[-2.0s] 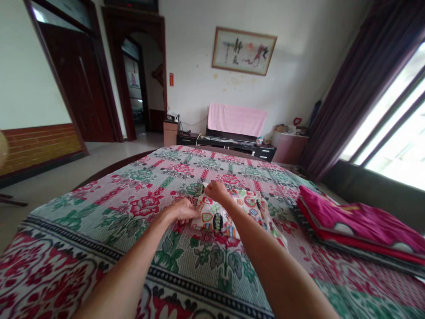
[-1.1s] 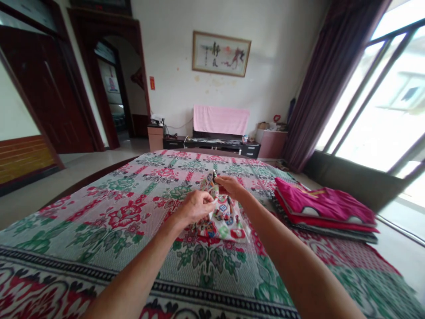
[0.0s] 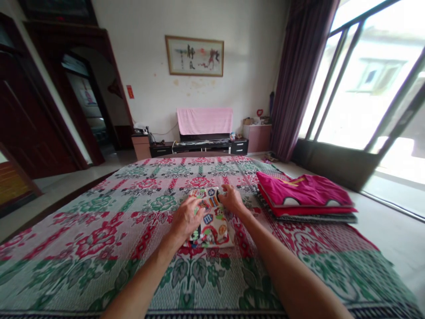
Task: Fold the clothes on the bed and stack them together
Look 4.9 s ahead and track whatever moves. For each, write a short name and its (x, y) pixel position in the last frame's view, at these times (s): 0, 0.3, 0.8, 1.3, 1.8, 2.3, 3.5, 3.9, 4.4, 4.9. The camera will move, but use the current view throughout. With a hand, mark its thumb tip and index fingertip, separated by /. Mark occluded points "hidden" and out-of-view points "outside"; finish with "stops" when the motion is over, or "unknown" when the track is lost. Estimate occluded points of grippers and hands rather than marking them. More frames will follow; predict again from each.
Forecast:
white shirt with colorful print: (210, 218) (207, 219) (207, 219) (207, 219) (207, 219) (207, 219) (198, 223) (196, 217) (195, 213) (197, 223)
left hand: (205, 209)/(204, 203) (210, 223)/(199, 204) (212, 225)/(201, 206) (212, 225)/(202, 207) (217, 232)/(206, 209) (218, 233)/(206, 209) (192, 198)/(192, 202) (189, 192)/(189, 192) (178, 188)/(179, 189) unknown
right hand: (219, 196)/(219, 188) (207, 201)/(202, 196) (207, 203)/(204, 198) (218, 218)/(214, 207) (219, 214)/(220, 206) (217, 204)/(221, 202) (199, 205)/(191, 202) (208, 201)/(205, 200) (207, 197)/(204, 203) (207, 209)/(208, 208)

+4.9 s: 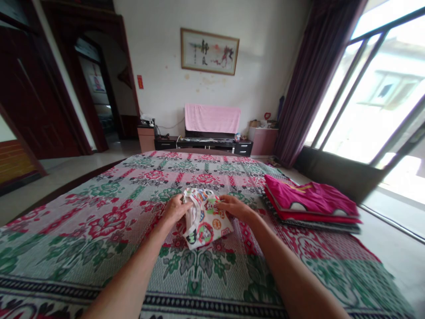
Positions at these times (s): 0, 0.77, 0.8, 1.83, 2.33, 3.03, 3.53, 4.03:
white shirt with colorful print: (206, 218) (203, 218) (203, 217) (199, 226) (200, 225) (219, 219) (212, 217) (218, 208)
right hand: (215, 206)/(215, 205) (218, 213)/(218, 204) (218, 214)/(218, 204) (218, 215)/(220, 220) (208, 198)/(210, 200) (237, 196)/(236, 193) (236, 200)/(234, 202) (248, 193)/(244, 188)

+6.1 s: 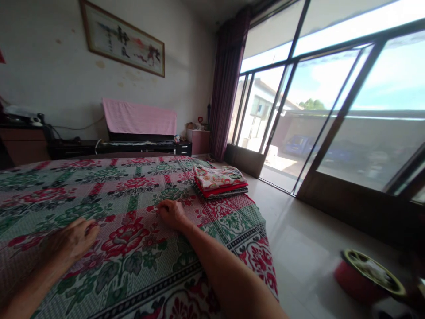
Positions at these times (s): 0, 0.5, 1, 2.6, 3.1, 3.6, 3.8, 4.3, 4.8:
right hand: (161, 209)/(155, 208) (161, 209)/(155, 208) (161, 209)/(155, 208) (178, 188)/(172, 187) (219, 178)/(226, 173) (219, 181)/(233, 182) (222, 180)/(234, 182) stops

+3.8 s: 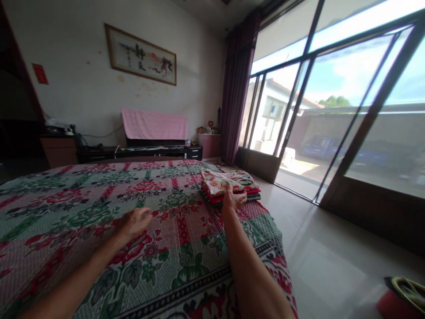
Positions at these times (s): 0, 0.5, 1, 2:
white shirt with colorful print: (227, 181) (229, 180) (227, 179) (142, 195)
stack of folded clothes: (230, 192) (233, 191) (231, 191) (152, 207)
left hand: (150, 215)/(152, 214) (213, 186)/(212, 192) (217, 193)/(216, 190) (124, 214)/(122, 215)
right hand: (231, 185)/(244, 188) (233, 186)/(246, 189) (231, 188)/(244, 188) (188, 188)/(194, 183)

